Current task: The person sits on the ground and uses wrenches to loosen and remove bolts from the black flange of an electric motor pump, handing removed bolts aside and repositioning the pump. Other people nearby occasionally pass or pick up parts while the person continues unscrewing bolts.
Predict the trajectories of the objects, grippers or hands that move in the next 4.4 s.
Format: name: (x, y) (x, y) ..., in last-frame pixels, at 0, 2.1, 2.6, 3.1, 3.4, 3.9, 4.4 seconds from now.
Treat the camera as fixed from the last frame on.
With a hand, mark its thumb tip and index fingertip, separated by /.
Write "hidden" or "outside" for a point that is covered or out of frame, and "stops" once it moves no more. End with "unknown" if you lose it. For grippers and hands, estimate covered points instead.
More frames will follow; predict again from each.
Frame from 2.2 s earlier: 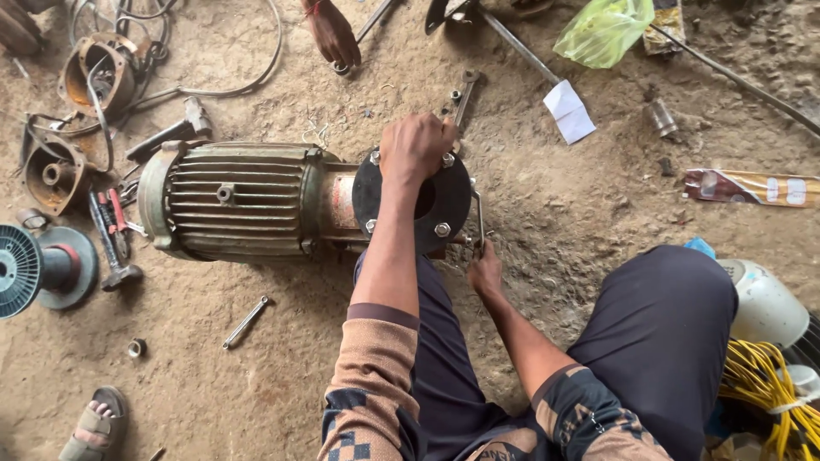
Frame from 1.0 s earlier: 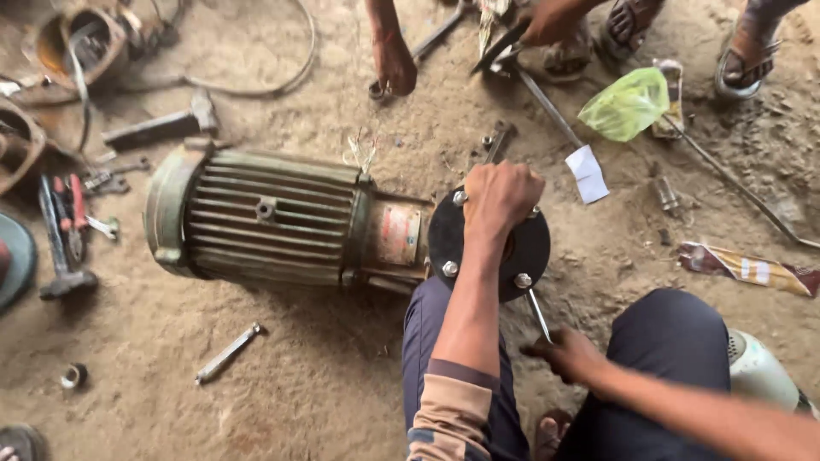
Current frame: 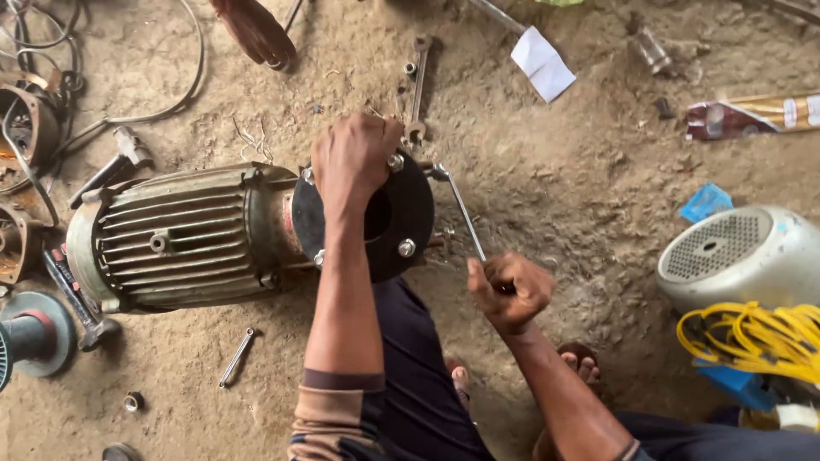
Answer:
green electric motor pump with black flange: (250, 230) (250, 230) (258, 220) (274, 213) (274, 230) (265, 222) (270, 219)
long silver ring wrench: (468, 224) (457, 93) (448, 49) (429, 63) stops
left hand: (394, 122)/(379, 147) (414, 108)/(402, 155) (414, 92)/(404, 132) (415, 64)/(404, 112) (424, 104)/(411, 137) (392, 74)/(385, 96) (230, 227)/(163, 242)
right hand: (472, 257)/(498, 282) (475, 38)/(500, 52) outside outside (446, 45)/(480, 29) (406, 79)/(401, 109) (380, 110)/(407, 121)

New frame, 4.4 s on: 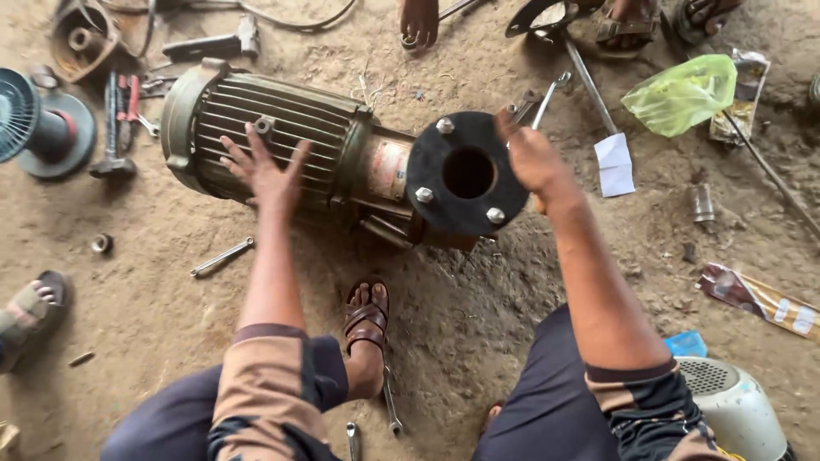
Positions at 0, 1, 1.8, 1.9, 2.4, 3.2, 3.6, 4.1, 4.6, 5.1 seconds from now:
green electric motor pump with black flange: (343, 154) (323, 159) stops
long silver ring wrench: (541, 113) (531, 174) (564, 189) (566, 201) (566, 220) stops
dark open-ended wrench: (523, 110) (523, 110) (523, 110) (523, 110) (523, 110) (560, 227) (548, 277) (553, 234) (528, 227) (503, 221)
left hand: (310, 140)/(247, 120) (288, 141)/(245, 114) (575, 355)/(554, 327) (575, 394)/(552, 353) (422, 393)/(407, 322) (436, 341)/(425, 292) (517, 321)/(501, 297) (471, 222)/(482, 216) (449, 217)/(468, 201) (464, 219)/(470, 206)
right hand: (497, 119)/(502, 142) (526, 157)/(533, 174) (579, 179)/(550, 202) (574, 188)/(551, 218) (491, 150)/(514, 150) (562, 197)/(561, 212) (538, 250)/(536, 254) (538, 221)/(537, 228) (499, 218)/(515, 228) (509, 216)/(512, 232)

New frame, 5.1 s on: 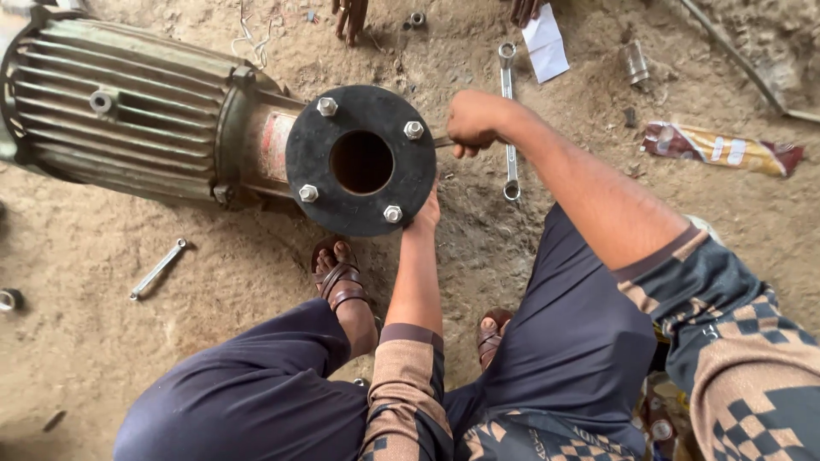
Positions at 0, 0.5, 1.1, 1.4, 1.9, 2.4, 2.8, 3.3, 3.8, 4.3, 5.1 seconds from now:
long silver ring wrench: (509, 122) (509, 122) (509, 122) (509, 122) (509, 122) (506, 123) (518, 59) (493, 104) (499, 76) (480, 65) (488, 46)
dark open-ended wrench: (446, 141) (433, 127) (418, 129) (418, 120) (429, 125) (437, 125) (434, 124) (432, 129) (430, 124) (427, 126) hidden
left hand: (405, 150)/(408, 134) (443, 156)/(419, 141) (434, 113)/(425, 83) (425, 80)/(407, 63) (428, 99)/(423, 103) (462, 110)/(445, 106) (448, 111)/(438, 111) (450, 112)/(445, 104) (444, 114)/(442, 103) (450, 124)/(433, 111) (439, 48)/(449, 105)
right hand: (450, 133)/(458, 151) (416, 101)/(432, 113) (451, 33)/(388, 54) (457, 50)/(400, 65) (526, 72)/(524, 73) (486, 118)/(507, 113) (502, 43)/(496, 75) (492, 64)/(482, 103) (518, 13)/(485, 65) outside/(464, 35) outside

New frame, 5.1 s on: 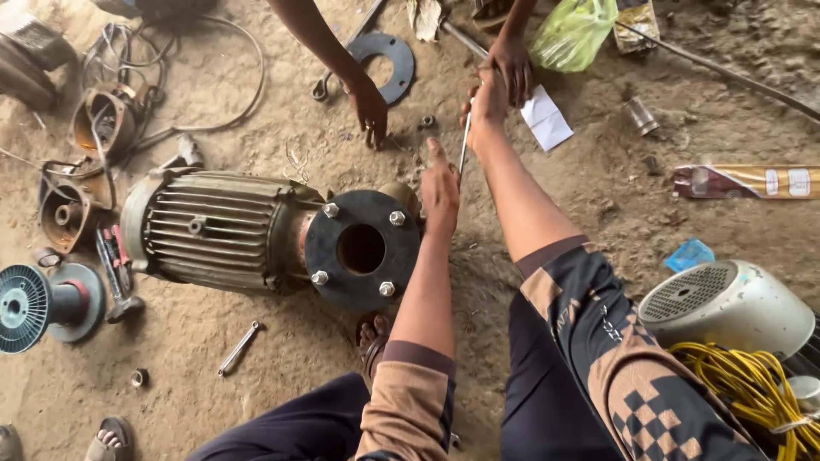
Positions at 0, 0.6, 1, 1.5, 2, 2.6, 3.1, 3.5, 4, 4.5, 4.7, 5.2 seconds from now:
long silver ring wrench: (465, 138) (466, 145) (467, 147) (470, 136) (468, 126) (514, 165) (547, 193) (571, 212) (552, 237) stops
left hand: (435, 144)/(456, 186) (439, 141)/(436, 183) (435, 141)/(431, 182) (462, 115)/(456, 148) (459, 130)/(468, 134) (438, 119)/(449, 127) (442, 126)/(421, 111) (465, 136)/(464, 92) (376, 277)/(373, 226) (369, 277)/(370, 236) (374, 277)/(375, 239) (386, 282)/(387, 250)
right hand: (489, 44)/(477, 57) (489, 36)/(470, 70) (491, 41)/(470, 65) (489, 41)/(469, 64) (489, 48)/(470, 70) (448, 45)/(434, 66) (481, 73)/(478, 94) (473, 183)/(483, 177) (450, 215)/(441, 222) (447, 214)/(433, 216) (451, 212)/(435, 215) (449, 225)/(445, 219)

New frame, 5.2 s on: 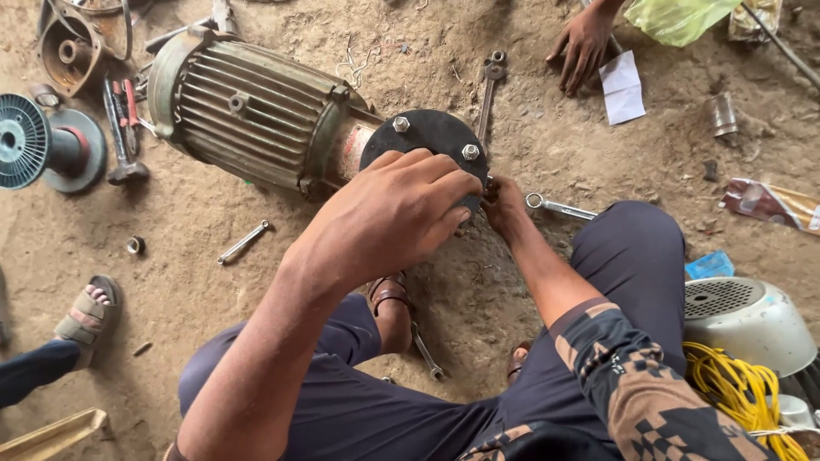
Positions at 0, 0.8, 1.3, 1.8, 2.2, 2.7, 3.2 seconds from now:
left hand: (466, 216)/(473, 183) (460, 229)/(460, 198) (451, 237)/(453, 205) (442, 239)/(441, 205) (437, 245)/(435, 206) (438, 249)/(438, 213) (443, 249)/(444, 217)
right hand: (489, 175)/(486, 168) (499, 162)/(492, 160) (507, 162)/(506, 162) (476, 183)/(473, 185) (468, 211)/(482, 203) (483, 179)/(479, 176) (491, 163)/(484, 158)

